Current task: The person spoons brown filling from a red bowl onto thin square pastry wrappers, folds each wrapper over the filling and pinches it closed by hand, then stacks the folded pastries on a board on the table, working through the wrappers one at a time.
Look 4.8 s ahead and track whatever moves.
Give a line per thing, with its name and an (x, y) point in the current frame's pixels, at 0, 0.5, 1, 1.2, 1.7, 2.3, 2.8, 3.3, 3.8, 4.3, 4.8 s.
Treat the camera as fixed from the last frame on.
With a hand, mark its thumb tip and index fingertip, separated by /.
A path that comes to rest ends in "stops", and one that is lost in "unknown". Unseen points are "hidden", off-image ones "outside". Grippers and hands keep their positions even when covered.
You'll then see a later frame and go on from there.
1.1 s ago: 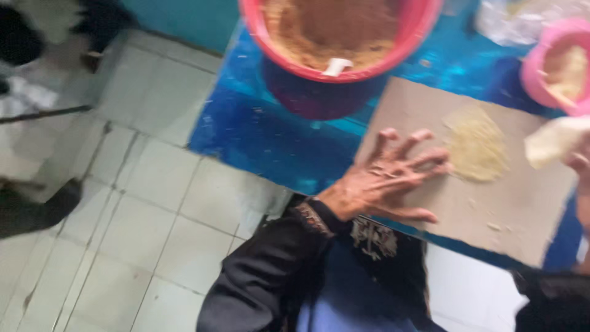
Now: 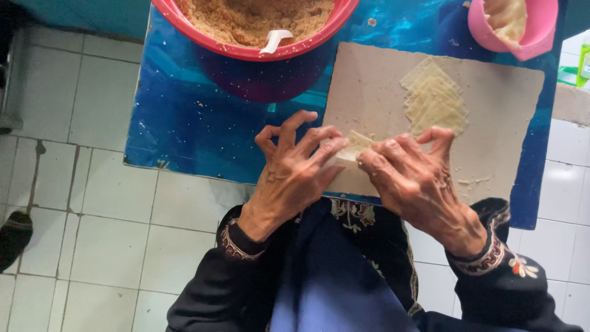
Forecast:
thin square pastry wrapper: (355, 150) (362, 163) (357, 163) (357, 163) (357, 163) (357, 163) (357, 163) (357, 163) (361, 164) stops
small white plastic spoon: (275, 40) (275, 40) (275, 40) (268, 21) outside outside outside (406, 148) (396, 166) (395, 175) (403, 99)
left hand: (340, 167)/(342, 142) (329, 174)/(335, 167) (251, 59)/(193, 22) (245, 32)/(208, 11) (259, 52)/(219, 31) (257, 54)/(218, 31) (252, 52)/(216, 34) (304, 147)/(278, 125) (332, 179)/(331, 172) (333, 176)/(332, 173) (338, 174)/(334, 171)
right hand: (366, 166)/(364, 156) (380, 195)/(382, 179) (328, 91)/(322, 54) (275, 56)/(264, 28) outside outside outside (454, 143)/(442, 142) (429, 181)/(432, 177) (430, 196)/(426, 195) (446, 130)/(443, 124)

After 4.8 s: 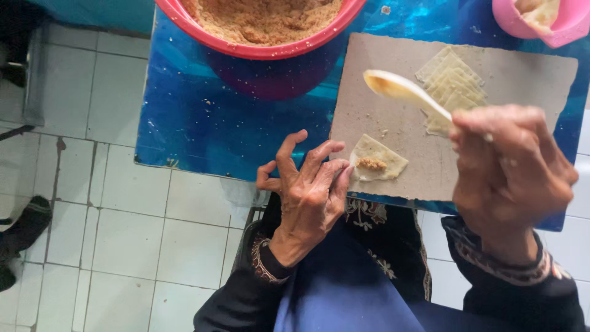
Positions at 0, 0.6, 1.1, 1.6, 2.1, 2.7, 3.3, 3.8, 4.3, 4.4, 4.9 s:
thin square pastry wrapper: (376, 160) (375, 161) (373, 162) (369, 160) (369, 156) (369, 152) (368, 149) stops
small white plastic spoon: (417, 94) (288, 23) stops
left hand: (348, 171)/(343, 169) (344, 171)/(340, 165) (344, 171)/(343, 169) (353, 167)/(356, 156) (355, 177)/(358, 171) (354, 173)/(358, 165) (360, 160)/(361, 154) (358, 164)/(358, 157) (360, 159)/(364, 149) (362, 161)/(365, 149) (356, 159)/(361, 150)
right hand: (463, 127)/(460, 120) (395, 125)/(400, 101) (401, 171)/(409, 163) (380, 176)/(380, 165) (383, 177)/(377, 166) (380, 179)/(376, 162) (379, 164)/(379, 150) (374, 165)/(372, 155) (376, 161)/(374, 150) (376, 159)/(375, 147) (382, 158)/(377, 149)

